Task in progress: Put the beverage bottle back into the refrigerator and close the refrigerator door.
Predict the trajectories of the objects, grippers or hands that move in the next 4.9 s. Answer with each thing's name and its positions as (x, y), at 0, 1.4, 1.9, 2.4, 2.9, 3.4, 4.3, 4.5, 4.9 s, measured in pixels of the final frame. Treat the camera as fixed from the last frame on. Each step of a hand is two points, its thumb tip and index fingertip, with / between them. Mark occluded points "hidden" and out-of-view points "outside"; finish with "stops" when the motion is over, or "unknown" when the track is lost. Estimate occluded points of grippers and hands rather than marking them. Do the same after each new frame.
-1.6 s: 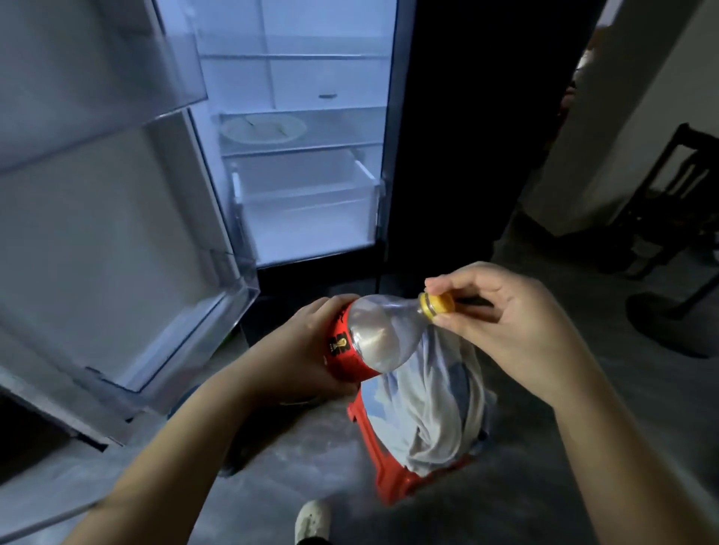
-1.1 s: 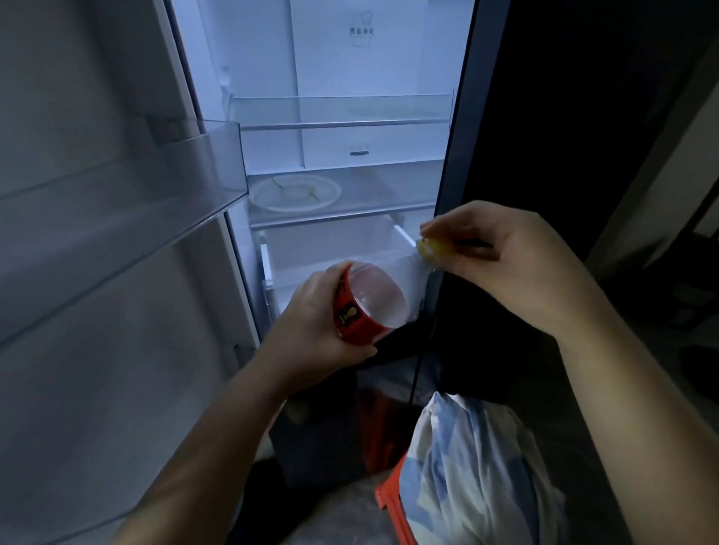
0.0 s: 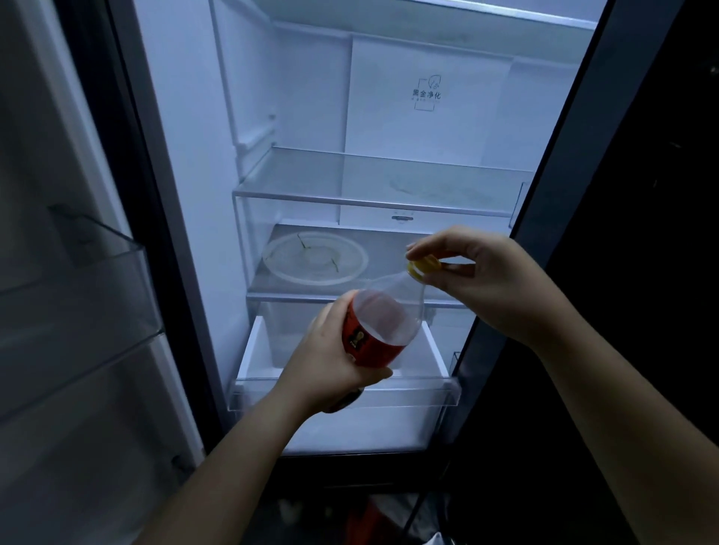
cola bottle with red label: (371, 337) (367, 325) (364, 326) (363, 325) (365, 329) (365, 329) (360, 332) (362, 332) (354, 325)
yellow bottle cap: (424, 267) (416, 257) (414, 258) (414, 258) (413, 257) hidden hidden (425, 252) (393, 248)
left hand: (391, 375)/(368, 290) (384, 368)/(369, 288) (383, 368)/(367, 288) (382, 368)/(367, 288) (381, 369)/(367, 290) (381, 369)/(369, 288) (378, 372)/(368, 290) (377, 372)/(363, 288) (370, 359)/(341, 282)
right hand: (415, 273)/(406, 258) (415, 261)/(405, 247) (414, 258)/(399, 246) (426, 262)/(402, 243) (402, 263)/(420, 253) (412, 233)/(438, 257) (405, 240)/(435, 258) (386, 241)/(416, 254) (392, 381)/(404, 345)

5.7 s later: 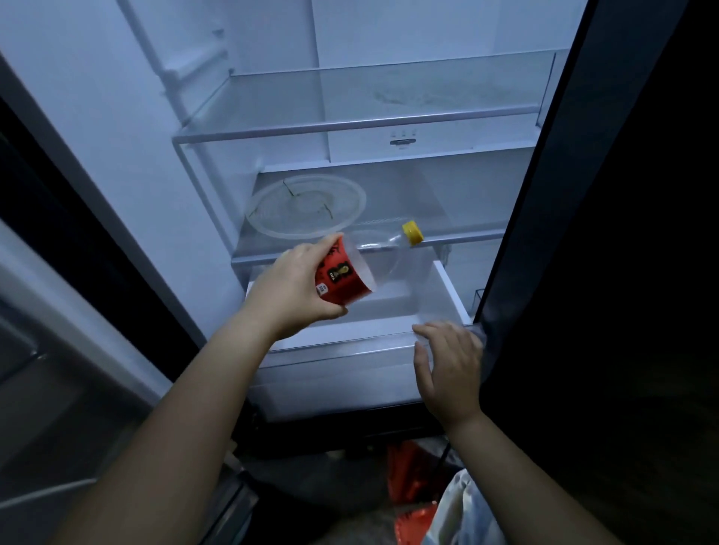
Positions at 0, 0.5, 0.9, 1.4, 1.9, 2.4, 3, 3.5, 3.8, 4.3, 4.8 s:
cola bottle with red label: (339, 275) (363, 300) (362, 315) (362, 325) (350, 320) stops
yellow bottle cap: (412, 233) (419, 293) (410, 315) (411, 317) (407, 318) (407, 318) (407, 318) hidden hidden hidden hidden
clear plastic fridge drawer: (359, 348) (359, 348) (359, 348) (359, 348) (359, 348) (354, 355) (352, 348) (351, 316) (350, 300) (347, 290) (349, 289)
left hand: (345, 310)/(341, 230) (355, 329)/(366, 272) (353, 339)/(366, 292) (358, 347)/(364, 299) (367, 294)/(363, 269) (331, 387)/(321, 342) (327, 380)/(316, 336) (334, 337)/(316, 294) (333, 316)/(316, 274) (329, 298)/(313, 260) (334, 310)/(313, 262)
right hand: (421, 338)/(416, 325) (421, 335)/(415, 324) (424, 333)/(417, 322) (424, 335)/(418, 323) (422, 336)/(417, 327) (409, 361)/(415, 328) (392, 378)/(401, 337) (388, 347)/(396, 297) (383, 336)/(391, 280) (384, 317)/(386, 264) (384, 312)/(385, 259)

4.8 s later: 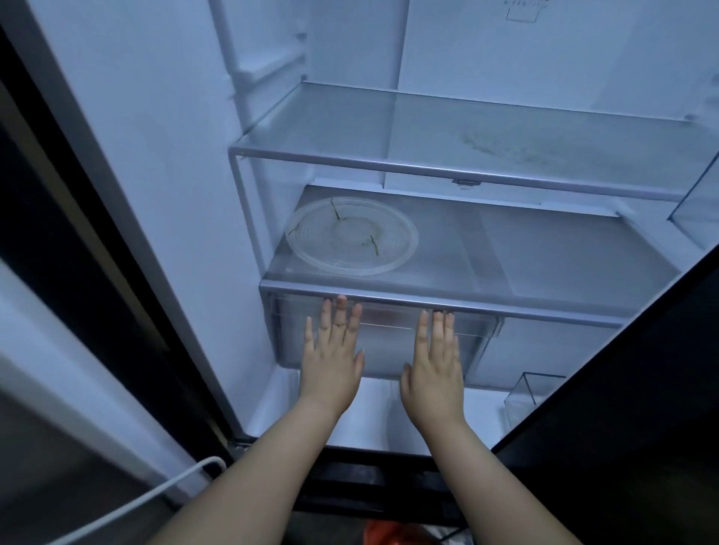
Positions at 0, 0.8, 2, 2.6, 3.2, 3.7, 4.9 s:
clear plastic fridge drawer: (380, 339) (390, 421) (390, 421) (390, 421) hidden hidden hidden
dark refrigerator door: (62, 438) (62, 438) outside hidden hidden outside (368, 314)
left hand: (357, 357)/(347, 302) outside/(185, 526) outside unknown
right hand: (413, 374)/(428, 316) (249, 519)/(257, 454) outside unknown

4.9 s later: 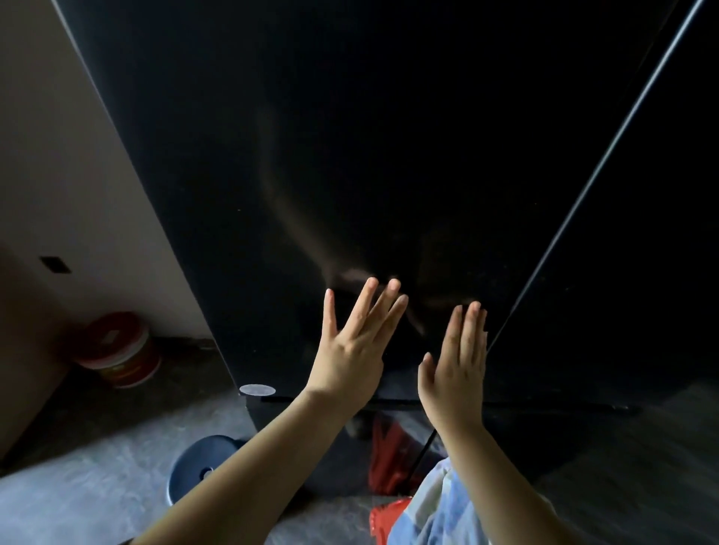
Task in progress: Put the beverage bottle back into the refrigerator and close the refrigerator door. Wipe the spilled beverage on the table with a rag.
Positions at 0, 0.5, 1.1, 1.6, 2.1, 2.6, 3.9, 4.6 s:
dark refrigerator door: (359, 191) (297, 223) hidden hidden hidden hidden hidden hidden
left hand: (369, 346)/(396, 293) (151, 444)/(131, 389) unknown
right hand: (431, 350)/(460, 308) (215, 393)/(234, 339) unknown

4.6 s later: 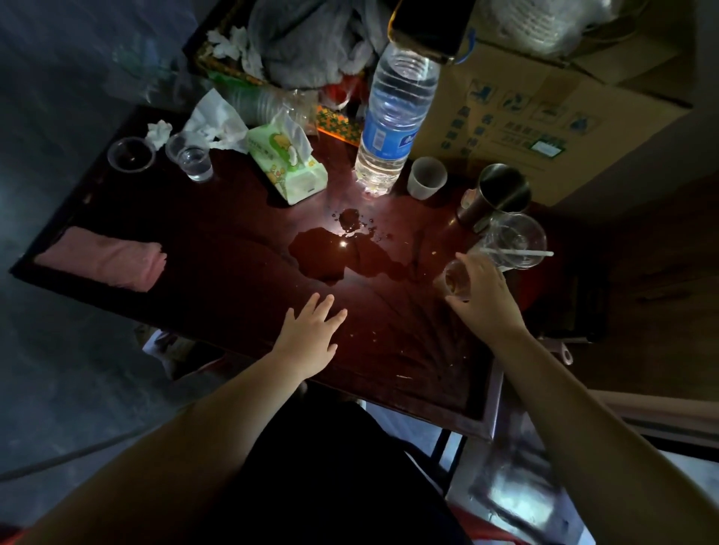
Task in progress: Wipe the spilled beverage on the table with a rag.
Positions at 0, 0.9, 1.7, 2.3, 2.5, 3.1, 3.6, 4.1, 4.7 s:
small clear plastic cup with cola: (454, 280) (475, 309) stops
pink rag: (103, 258) (103, 258) (103, 258) (92, 256) (101, 254) (237, 270) (259, 260) (304, 242) (308, 240)
left hand: (336, 339)/(344, 303) (340, 345)/(344, 304) (245, 347)/(254, 308) (132, 264)/(90, 233) (150, 254)/(100, 238) (251, 284)/(249, 247) (272, 265)/(259, 231) (314, 243)/(306, 212) (312, 245)/(316, 217)
right hand: (445, 295)/(458, 252) (461, 325)/(484, 278) (266, 341)/(276, 305) (233, 320)/(249, 293) (234, 319)/(251, 290) (311, 334)/(338, 317) (357, 317)/(395, 314) stops

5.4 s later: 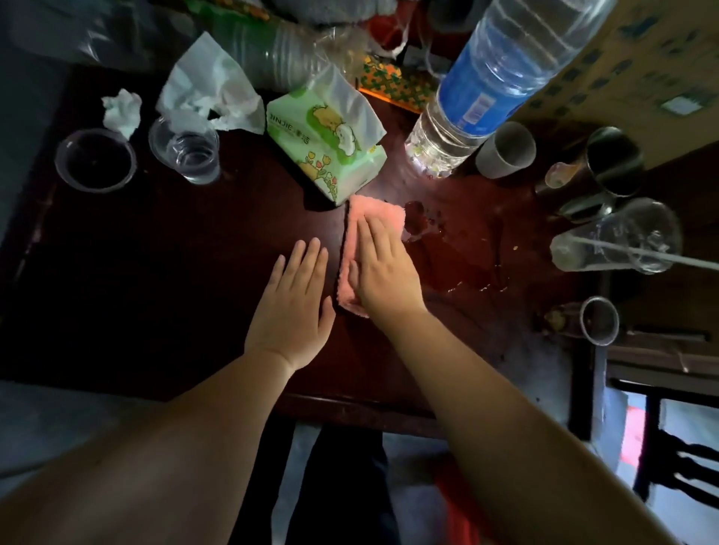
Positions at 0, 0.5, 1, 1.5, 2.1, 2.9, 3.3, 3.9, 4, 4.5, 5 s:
pink rag: (371, 254) (402, 211) (421, 215) (430, 217) (459, 254) (463, 250) (486, 237) (471, 261) (446, 255) (387, 270) (406, 270)
left hand: (326, 295)/(317, 250) (327, 295)/(317, 251) (328, 295)/(318, 251) (327, 295)/(317, 251) (327, 296)/(319, 249) (485, 276)/(471, 223) (504, 261)/(509, 215) (479, 289)/(494, 245) (456, 283)/(463, 236) (404, 297)/(398, 245) (340, 299)/(328, 253)
right hand: (353, 260)/(368, 233) (386, 216)/(409, 211) (426, 199)/(457, 195) (437, 223)/(439, 209) (481, 285)/(486, 269) (482, 369)/(510, 356) stops

